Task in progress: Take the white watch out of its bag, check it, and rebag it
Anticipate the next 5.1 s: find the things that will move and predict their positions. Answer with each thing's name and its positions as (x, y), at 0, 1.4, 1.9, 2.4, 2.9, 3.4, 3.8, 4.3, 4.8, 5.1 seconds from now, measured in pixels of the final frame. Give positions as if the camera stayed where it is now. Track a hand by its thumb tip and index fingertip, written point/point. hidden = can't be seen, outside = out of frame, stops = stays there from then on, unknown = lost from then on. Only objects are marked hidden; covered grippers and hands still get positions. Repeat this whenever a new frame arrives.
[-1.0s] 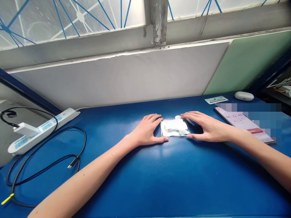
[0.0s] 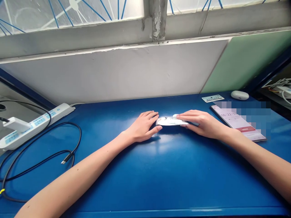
left hand: (161, 128)/(161, 118) (164, 133)/(162, 116) (163, 135)/(161, 117) (163, 134)/(161, 117) (163, 134)/(160, 117) (163, 134)/(161, 117) (163, 136)/(161, 118) (164, 134)/(162, 119) stops
right hand: (184, 125)/(175, 120) (183, 133)/(175, 114) (182, 133)/(177, 114) (182, 132)/(177, 114) (182, 132)/(177, 114) (182, 133)/(177, 114) (183, 133)/(177, 115) (176, 129)/(174, 117) (184, 124)/(173, 113) (184, 123)/(173, 114)

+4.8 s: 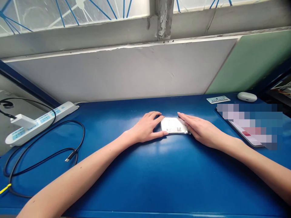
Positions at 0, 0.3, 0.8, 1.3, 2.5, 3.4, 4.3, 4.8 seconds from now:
right hand: (188, 125)/(177, 113) (189, 124)/(177, 114) (188, 122)/(182, 120) (186, 125)/(181, 124) (182, 128)/(178, 125) (182, 128)/(178, 124) (183, 128)/(180, 125) (188, 125)/(183, 121)

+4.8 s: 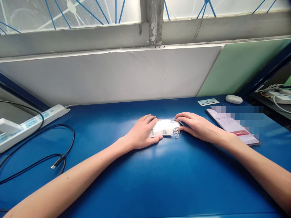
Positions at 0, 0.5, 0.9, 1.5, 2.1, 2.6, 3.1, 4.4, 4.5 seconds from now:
clear plastic bag with white label: (164, 128) (165, 129) (165, 129) (164, 129) (164, 130) (164, 128) (164, 129) (175, 132) (175, 132)
white wristwatch: hidden hidden hidden (178, 126) (177, 125) (177, 123) (178, 116) (172, 128) (172, 129)
left hand: (162, 138)/(160, 122) (162, 140)/(160, 122) (162, 140)/(161, 123) (162, 139)/(160, 123) (163, 140)/(160, 123) (162, 139)/(159, 124) (162, 139)/(160, 124) (169, 134)/(171, 124) (169, 133)/(170, 130)
right hand: (180, 128)/(176, 124) (176, 133)/(174, 122) (176, 132)/(174, 124) (176, 132)/(174, 126) (178, 129)/(174, 124) (178, 126)/(175, 124) (182, 120)/(177, 113) (177, 131)/(172, 124) (176, 132)/(172, 125)

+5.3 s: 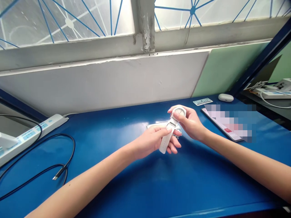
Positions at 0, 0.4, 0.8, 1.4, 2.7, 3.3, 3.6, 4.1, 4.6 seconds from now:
white wristwatch: (172, 125) (160, 119) (160, 119) (160, 119) (159, 115) (159, 112) (159, 113) (161, 112) (161, 107)
left hand: (176, 128)/(182, 136) (166, 117)/(170, 125) (166, 122)/(172, 129) (168, 124)/(174, 131) (163, 118)/(170, 125) (162, 119)/(170, 122) (168, 123)/(173, 127) (167, 125)/(172, 128) (162, 121)/(165, 116)
right hand: (174, 113)/(170, 114) (151, 101)/(142, 108) (155, 100)/(144, 108) (155, 104)/(144, 107) (159, 99)/(146, 101) (158, 95)/(153, 95) (153, 106)/(145, 103) (155, 106)/(150, 100) (162, 93)/(156, 94)

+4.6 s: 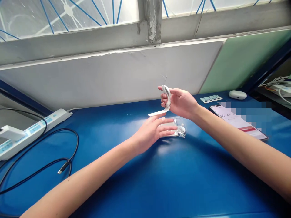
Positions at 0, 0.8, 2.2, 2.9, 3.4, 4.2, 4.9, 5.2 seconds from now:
white wristwatch: (166, 103) (158, 109) (163, 112) (163, 113) (162, 114) (167, 119) (183, 119) (186, 120)
left hand: (167, 119)/(169, 113) (166, 115)/(170, 117) (172, 118)/(175, 126) (173, 119)/(176, 128) (169, 120)/(176, 128) (159, 123)/(162, 124) (170, 138)/(167, 120) (170, 135)/(168, 122)
right hand: (167, 88)/(161, 89) (156, 99)/(155, 101) (160, 91)/(147, 102) (160, 92)/(146, 102) (160, 92)/(146, 102) (173, 125)/(167, 117) (189, 121)/(184, 117) (192, 125)/(186, 120)

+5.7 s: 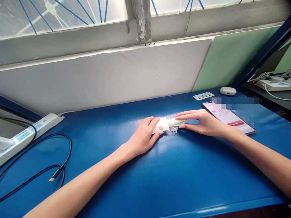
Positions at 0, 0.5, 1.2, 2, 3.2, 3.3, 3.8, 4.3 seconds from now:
right hand: (182, 127)/(174, 120) (181, 129)/(171, 122) (181, 128)/(170, 124) (179, 126)/(173, 124) (175, 146)/(167, 130) (175, 146)/(167, 131) (177, 129)/(170, 124) (174, 133)/(164, 125)

